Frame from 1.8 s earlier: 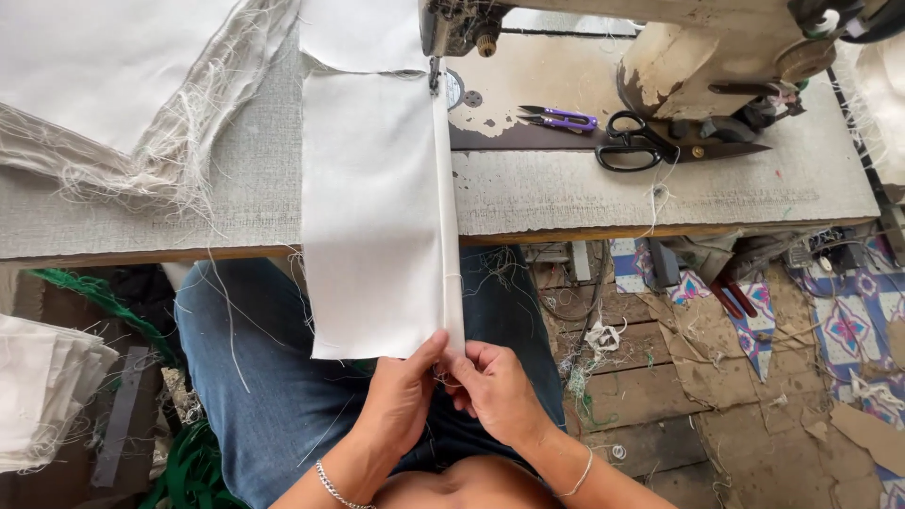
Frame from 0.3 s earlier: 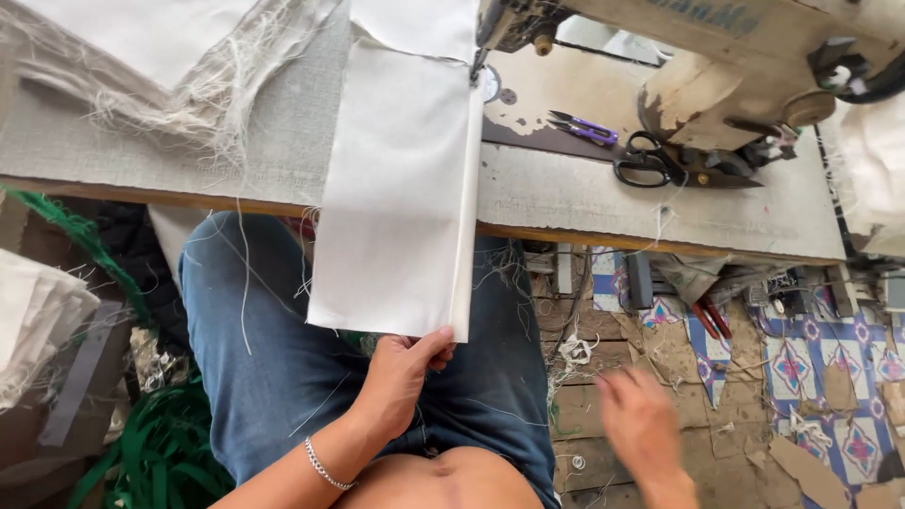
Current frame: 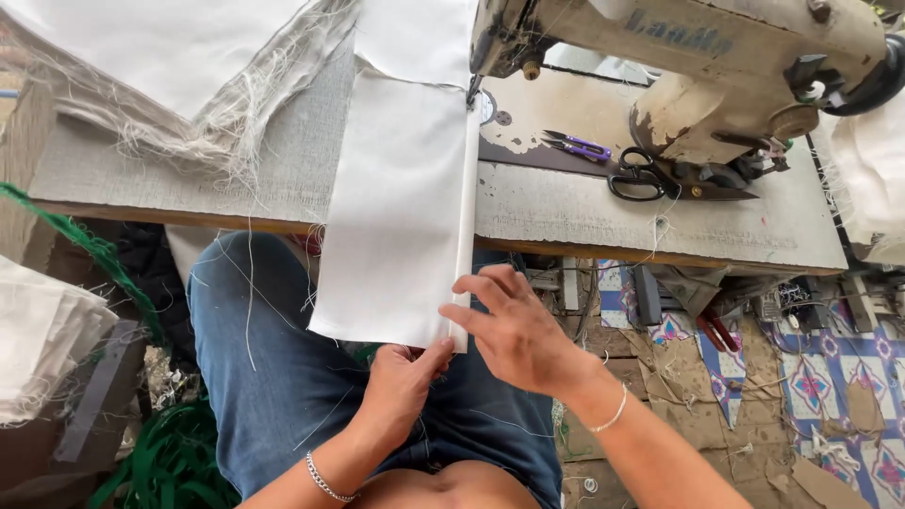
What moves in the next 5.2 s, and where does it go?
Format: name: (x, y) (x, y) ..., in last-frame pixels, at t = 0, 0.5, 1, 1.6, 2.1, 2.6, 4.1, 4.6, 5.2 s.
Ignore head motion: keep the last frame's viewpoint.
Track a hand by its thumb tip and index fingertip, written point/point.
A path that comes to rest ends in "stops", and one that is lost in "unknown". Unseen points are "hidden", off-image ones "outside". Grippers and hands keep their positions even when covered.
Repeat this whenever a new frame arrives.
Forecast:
white fabric panel: (397, 209) (403, 204) (404, 197) (405, 204) (423, 196) (432, 203) (432, 40) outside (419, 4)
white fabric panel: (170, 35) (170, 35) (170, 35) (170, 35) (170, 35) (170, 35) (170, 35) (170, 35) outside
left hand: (450, 340)/(444, 373) (448, 366)/(437, 386) (462, 336)/(471, 362) (459, 334)/(443, 355) (486, 392)/(472, 406) (451, 261)/(480, 229) (449, 160)/(467, 151) (448, 96)/(468, 82) (258, 46)/(247, 39)
right hand: (473, 316)/(445, 309) (455, 319)/(455, 326) (459, 322)/(460, 339) (460, 374)/(466, 391) (486, 339)/(467, 325) (493, 337)/(474, 329) (460, 182)/(468, 152) (454, 155)/(475, 116) (455, 154)/(472, 122)

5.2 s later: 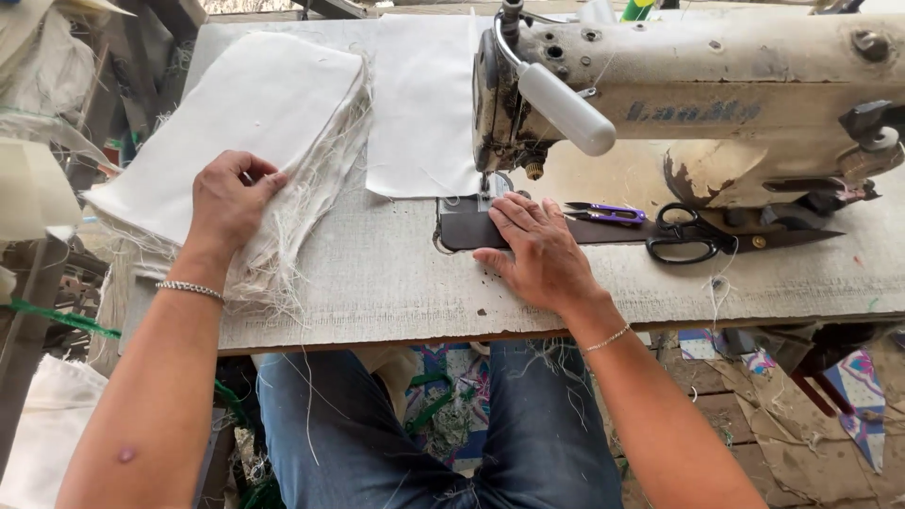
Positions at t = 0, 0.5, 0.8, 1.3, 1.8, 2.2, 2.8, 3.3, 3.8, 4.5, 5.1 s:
white fabric panel: (238, 141) (330, 230) (469, 289) (434, 269) (438, 264) (432, 265) (430, 268) (428, 266) (378, 343) (430, 308) (439, 301)
left hand: (287, 180)/(277, 176) (397, 319)/(374, 304) (384, 350)/(391, 342) (367, 331)/(374, 319) (375, 309)/(385, 294) (410, 339)/(418, 322) (373, 344)/(383, 335) (346, 325)/(350, 316) (386, 474)/(376, 469) (485, 269)/(495, 247) (487, 245)/(496, 225)
right hand: (474, 256)/(489, 215) (418, 311)/(403, 268) (486, 360)/(479, 341) (533, 321)/(514, 312) (549, 305)/(529, 299) (532, 327)/(526, 308) (547, 318)/(536, 317) (547, 298)/(550, 297) (476, 318)/(479, 290) (481, 287)/(485, 245) (490, 263)/(488, 222)

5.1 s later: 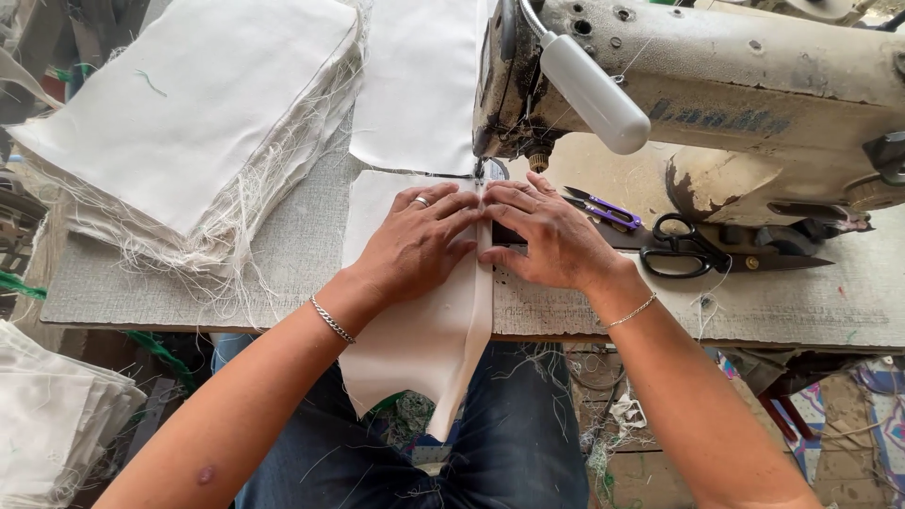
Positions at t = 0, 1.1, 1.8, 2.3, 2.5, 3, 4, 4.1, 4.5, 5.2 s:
white fabric panel: (417, 294) (430, 366) (423, 362) (410, 358) (404, 372) (421, 405) (478, 220) (476, 205) (460, 144) (425, 68)
left hand: (474, 238)/(486, 218) (477, 421)/(483, 443) (464, 443)/(477, 459) (466, 452)/(460, 455) (469, 461)/(459, 467) (456, 322)/(473, 301) (467, 319)/(490, 297) (467, 312)/(492, 288) (458, 260)/(481, 244) (450, 173)/(475, 157)
right hand: (476, 259)/(478, 214) (478, 395)/(471, 400) (478, 438)/(478, 465) (481, 498)/(481, 508) (485, 469)/(475, 453) (499, 489)/(475, 467) (502, 350)/(485, 343) (495, 335)/(483, 322) (486, 278)/(472, 255) (467, 245)/(477, 197)

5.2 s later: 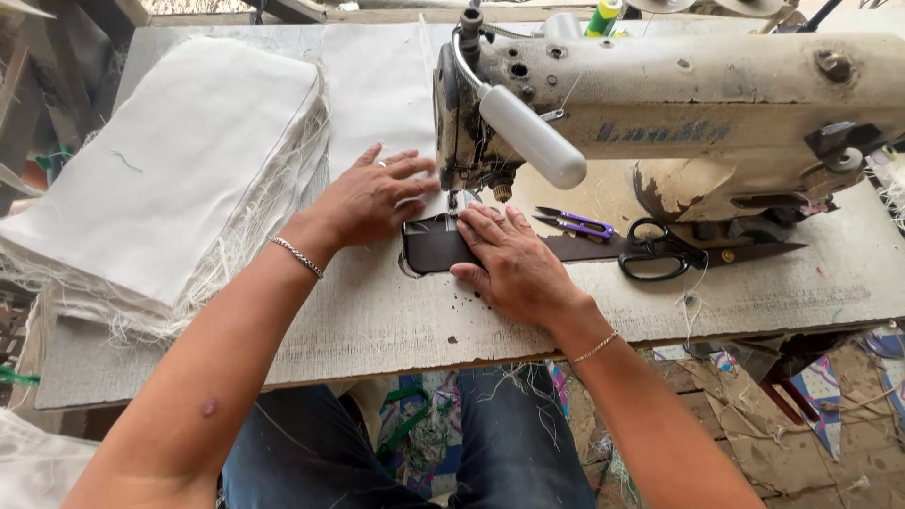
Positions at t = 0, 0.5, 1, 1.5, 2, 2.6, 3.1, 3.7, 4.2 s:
white fabric panel with green thread: (170, 167) (180, 146) (310, 251) (415, 280) (421, 268) (424, 273) (422, 269) (420, 271) (402, 364)
left hand: (425, 204)/(448, 185) (234, 193)/(220, 190) (339, 356)/(346, 342) (371, 380)/(382, 374) (343, 368)/(355, 364) (360, 381)/(354, 362) (375, 367)/(388, 359) (343, 353)/(344, 350) (438, 340)/(446, 319)
right hand: (449, 272)/(454, 224) (448, 273)/(456, 222) (388, 351)/(362, 319) (500, 392)/(483, 366) (538, 343)/(521, 337) (522, 356)/(516, 336) (537, 334)/(522, 328) (537, 328)/(522, 331) (452, 336)/(439, 323)

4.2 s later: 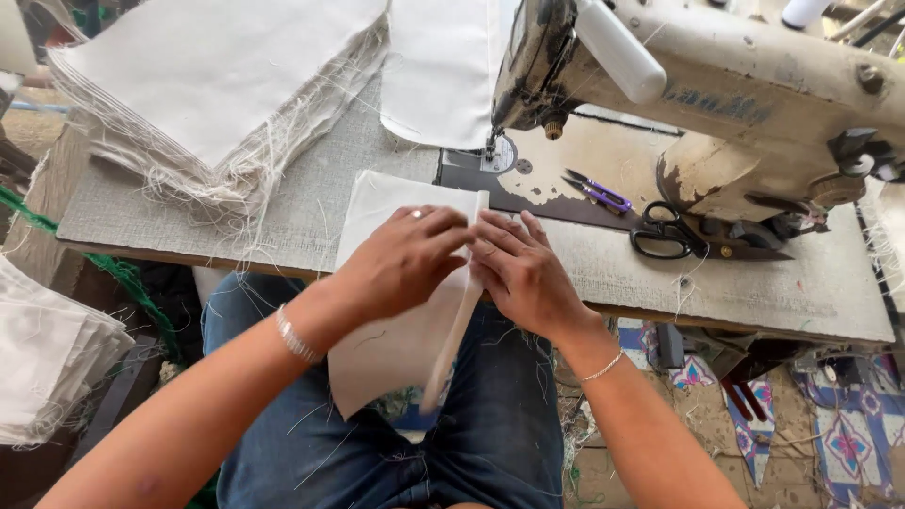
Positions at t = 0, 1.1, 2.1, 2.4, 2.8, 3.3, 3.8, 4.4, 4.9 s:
white fabric panel with green thread: (403, 297) (422, 248) (426, 254) (424, 270) (428, 269) (413, 267) (427, 273) (431, 273) (443, 262)
left hand: (463, 259)/(474, 242) (474, 203)/(492, 177) (475, 337)/(478, 345) (479, 386)/(473, 422) (476, 425)/(471, 457) (465, 399)/(461, 415) (462, 418)/(467, 446) (461, 277)/(488, 257) (469, 300)/(496, 276)
right hand: (473, 263)/(464, 248) (480, 215)/(482, 180) (486, 345)/(478, 340) (476, 359)/(471, 357) (471, 386)/(483, 413) (483, 410)/(482, 382) (493, 417)/(474, 399) (502, 419)/(479, 399) (506, 413)/(482, 393)

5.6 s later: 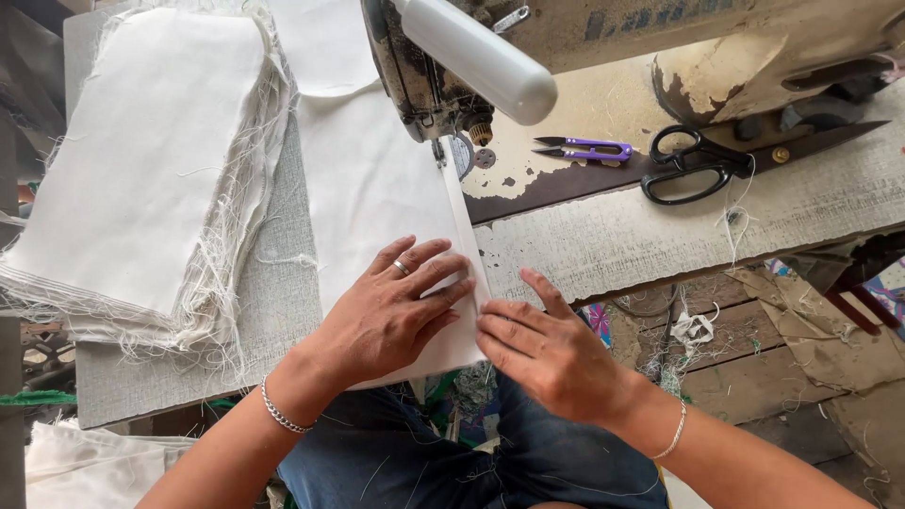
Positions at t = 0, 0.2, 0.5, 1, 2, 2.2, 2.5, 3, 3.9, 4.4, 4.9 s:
white fabric panel with green thread: (389, 233) (369, 198) (339, 148) (295, 177) (293, 104) (293, 104) (293, 104) (293, 104) (293, 104) (293, 104) hidden
white fabric panel: (141, 163) (141, 163) (141, 163) (141, 163) (141, 163) (145, 164) (148, 148) (384, 289) (430, 249) (495, 246) (371, 210)
left hand: (457, 311)/(473, 284) (449, 290)/(468, 265) (437, 246)/(453, 222) (433, 287)/(456, 260) (226, 186)/(206, 183) (208, 197)/(202, 196) (165, 162)/(175, 177) (343, 399)/(331, 394) (363, 377)/(312, 302) (237, 417)/(243, 413) outside
right hand: (490, 347)/(475, 339) (472, 295)/(459, 296) (456, 247)/(445, 247) (464, 293)/(451, 266) (436, 214)/(441, 179) (440, 211)/(440, 178) (441, 209)/(442, 177) (421, 386)/(406, 359) (546, 288)/(525, 292) (575, 236)/(557, 222) (406, 239)/(379, 243)

